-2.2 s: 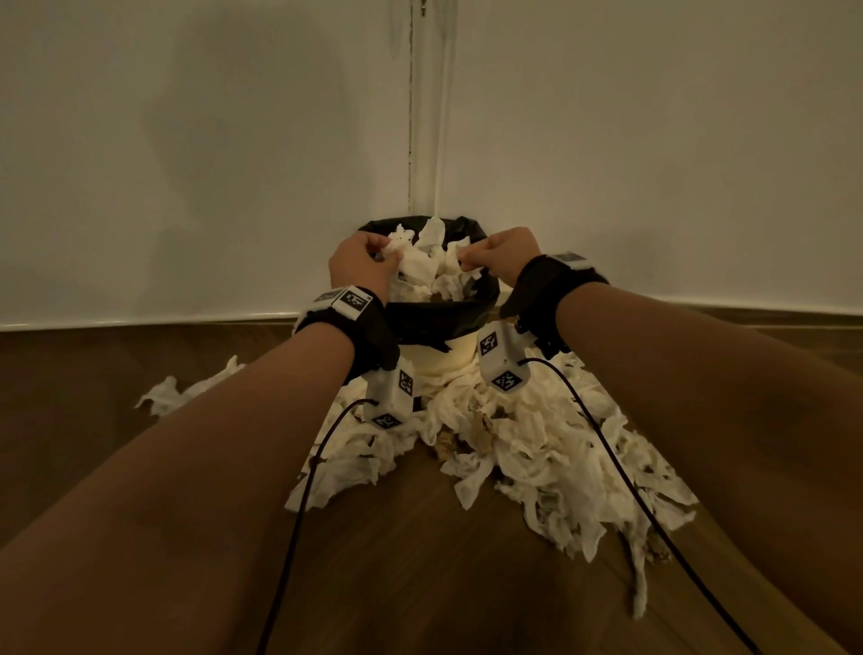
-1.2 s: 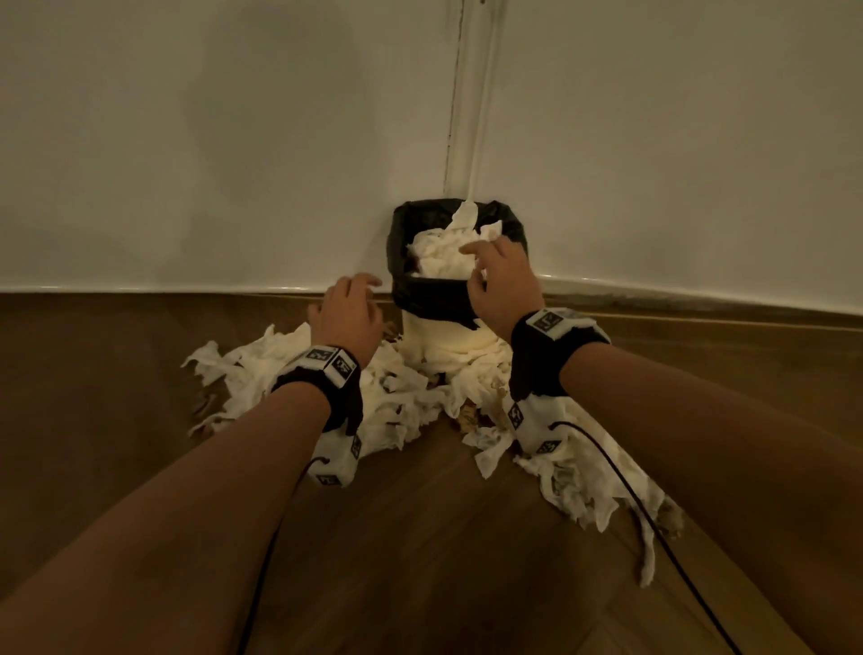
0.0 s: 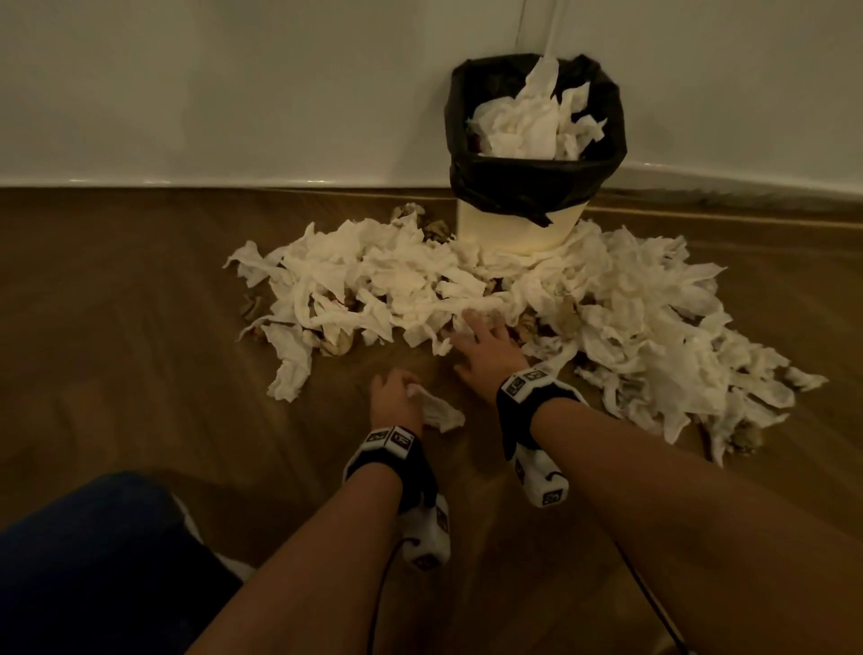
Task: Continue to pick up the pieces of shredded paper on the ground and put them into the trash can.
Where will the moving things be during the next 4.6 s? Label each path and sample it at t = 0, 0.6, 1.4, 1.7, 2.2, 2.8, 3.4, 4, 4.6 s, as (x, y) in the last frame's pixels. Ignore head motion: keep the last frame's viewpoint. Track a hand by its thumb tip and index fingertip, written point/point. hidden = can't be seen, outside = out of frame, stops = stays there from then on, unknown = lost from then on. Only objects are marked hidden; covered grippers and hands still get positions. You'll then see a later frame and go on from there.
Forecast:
white paper strip: (438, 409) (424, 390) (496, 101) (549, 14) (534, 81) hidden hidden hidden hidden
small white paper scrap: (462, 324) (492, 368) (695, 102) (700, 36) (582, 76) hidden hidden hidden hidden
left hand: (409, 388)/(413, 379) (399, 374)/(409, 361) (496, 97)/(499, 83) (550, 2)/outside (521, 70)/(523, 72) (432, 155)/(439, 137) (311, 287)/(324, 251) (258, 354)/(265, 349) (303, 391)/(321, 364)
right hand: (457, 368)/(446, 334) (494, 371)/(486, 360) (759, 79)/(722, 77) (748, 4)/(719, 11) (602, 71)/(588, 78) (600, 103)/(581, 88) (516, 219)/(503, 197) (383, 303)/(377, 293) (375, 350)/(356, 346)

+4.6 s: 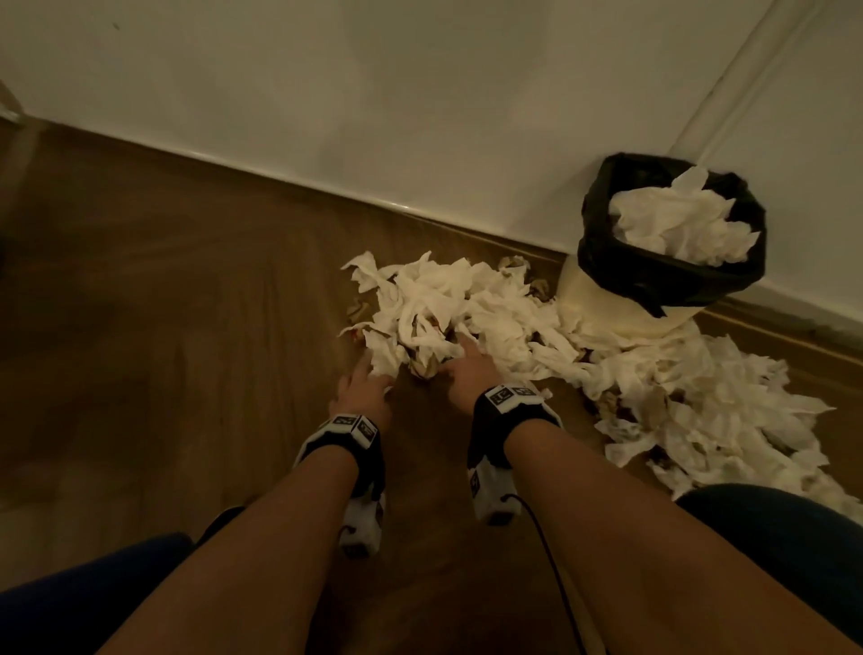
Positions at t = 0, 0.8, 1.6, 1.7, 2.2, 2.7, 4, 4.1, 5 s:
torn white paper piece: (383, 355) (388, 375) (437, 339) (461, 332) (672, 273) (730, 177) hidden hidden hidden
clump of white shredded paper: (462, 338) (451, 355) (530, 319) (548, 311) (813, 233) (828, 193) (708, 224) (701, 230) hidden
left hand: (379, 402)/(399, 381) (370, 381)/(369, 378) (441, 333)/(434, 341) (468, 343)/(469, 338) (630, 260)/(667, 253) (680, 169)/(721, 144) (650, 245)/(648, 228) (649, 248)/(647, 231) (438, 318)/(449, 307)
right hand: (454, 384)/(435, 375) (455, 336)/(451, 346) (537, 287)/(530, 302) (550, 290)/(551, 289) outside outside (698, 250)/(681, 246) (683, 243)/(669, 254) (613, 240)/(608, 246)

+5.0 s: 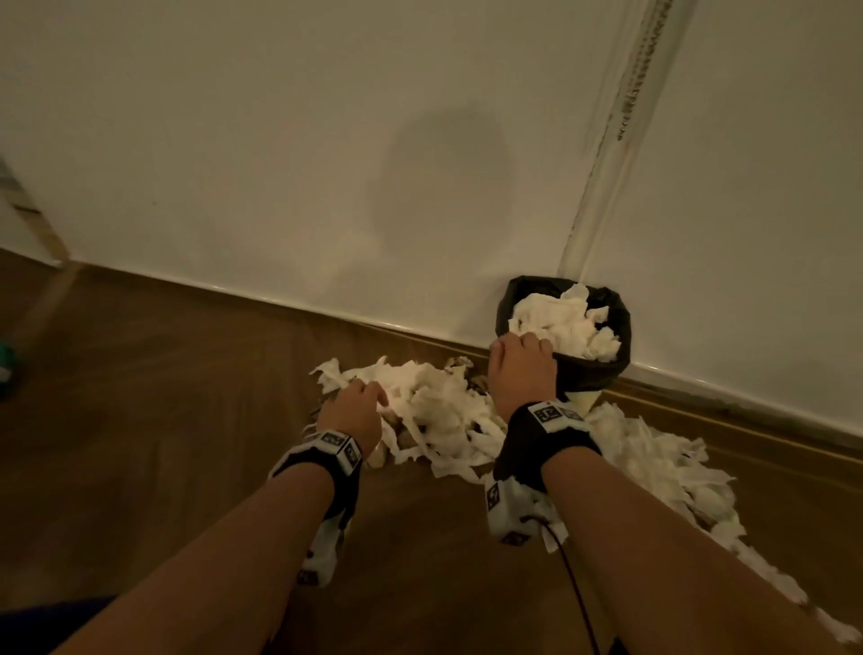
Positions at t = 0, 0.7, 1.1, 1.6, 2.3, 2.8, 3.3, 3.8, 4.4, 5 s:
crumpled white paper scrap: hidden hidden (374, 431) (382, 437) (376, 432) (397, 417) (453, 359) (541, 306) (560, 311) hidden
crumpled brown paper scrap: hidden hidden hidden (393, 460) (423, 449) (449, 381) (566, 301) (653, 318) (625, 325) hidden
left hand: (374, 409)/(385, 400) (380, 446)/(396, 419) (362, 443)/(371, 422) (377, 456)/(370, 432) (365, 437)/(366, 436) (382, 403)/(381, 404) (459, 303)/(456, 329) (528, 302)/(515, 280) (553, 306)/(552, 299) (551, 338)/(544, 343)
right hand: (498, 341)/(502, 345) (396, 474)/(391, 468) (368, 470)/(375, 437) (396, 460)/(399, 443) (413, 457)/(424, 439) (436, 402)/(439, 377) (553, 312)/(555, 297) (636, 323)/(653, 308) (618, 328)/(628, 315) (562, 343)/(559, 355)

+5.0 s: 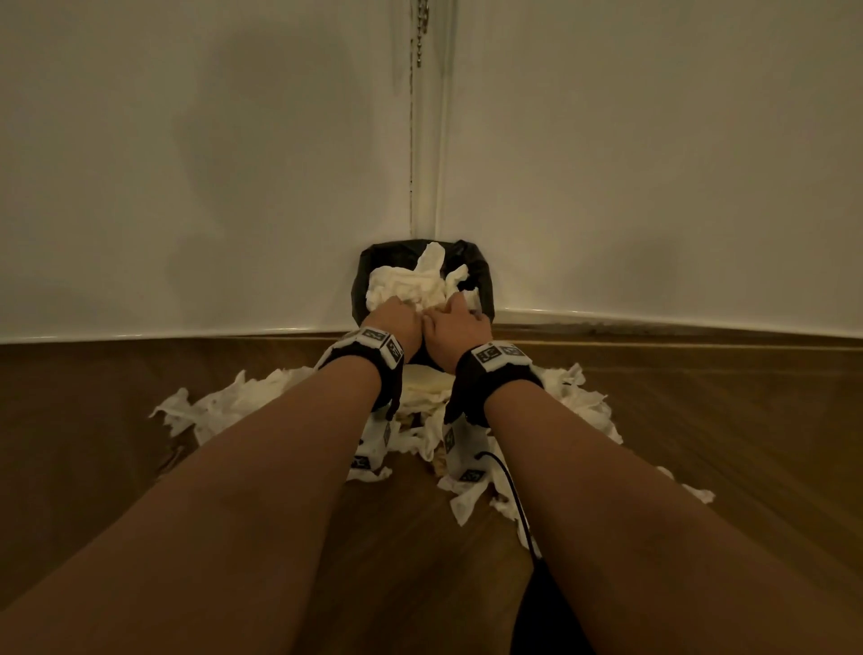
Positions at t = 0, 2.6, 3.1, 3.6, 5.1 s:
left hand: (415, 310)/(411, 316) (246, 532)/(255, 503) (258, 522)/(258, 505) (261, 528)/(269, 504) (384, 320)/(387, 294)
right hand: (425, 313)/(428, 325) (261, 489)/(260, 471) (279, 474)/(282, 458) (275, 478)/(287, 465) (498, 302)/(484, 289)

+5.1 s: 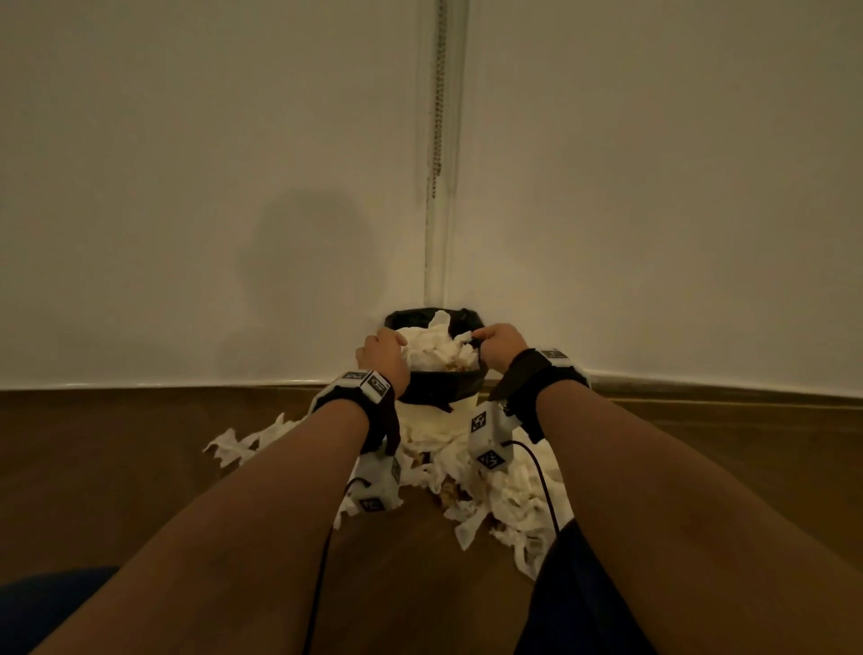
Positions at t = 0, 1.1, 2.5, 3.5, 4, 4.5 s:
twisted white paper strip: hidden hidden hidden hidden (354, 472) (304, 485)
wad of white shredded paper: hidden hidden hidden (365, 498) (369, 487) (353, 485)
left hand: (396, 360)/(399, 342) (423, 352)/(404, 347) (329, 418)/(338, 411) (347, 476)/(348, 473) (334, 485)/(334, 472) (334, 521)/(331, 521)
right hand: (482, 349)/(473, 340) (454, 354)/(453, 354) (379, 357)/(379, 356) (371, 484)/(378, 475) (373, 444)/(384, 450) (381, 428)/(396, 442)

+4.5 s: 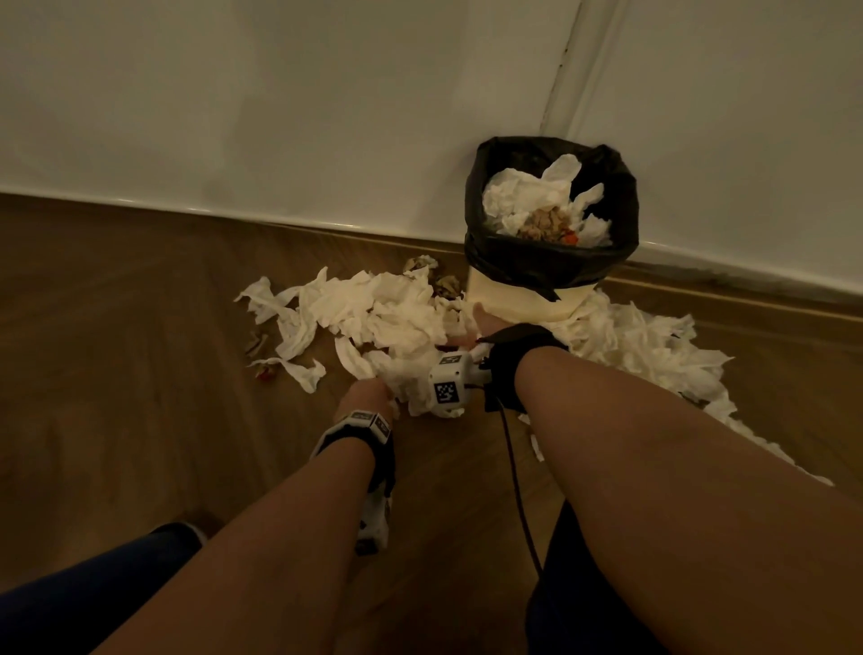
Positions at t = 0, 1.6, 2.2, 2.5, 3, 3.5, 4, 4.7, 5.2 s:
twisted white paper strip: (355, 359) hidden (451, 260) (474, 212) (537, 120) (541, 149) (522, 175) (518, 153) (521, 189)
wad of white shredded paper: (415, 371) (562, 258) (590, 221) (682, 187) (747, 157) (764, 187) (689, 240) (632, 196) (607, 187)
left hand: (389, 404)/(384, 402) (382, 358)/(387, 360) (437, 277)/(448, 237) (484, 200)/(516, 168) (583, 134)/(591, 88) (574, 130)/(611, 148) (541, 182)/(543, 156) (531, 157)/(549, 160) (557, 210)/(539, 204)
right hand: (457, 309)/(470, 326) (565, 212)/(544, 258) (632, 157)/(606, 131) (685, 173)/(631, 175) (775, 105)/(786, 135) (725, 199)/(741, 178) (675, 206)/(684, 210) (635, 199)/(618, 179) (591, 202)/(571, 207)

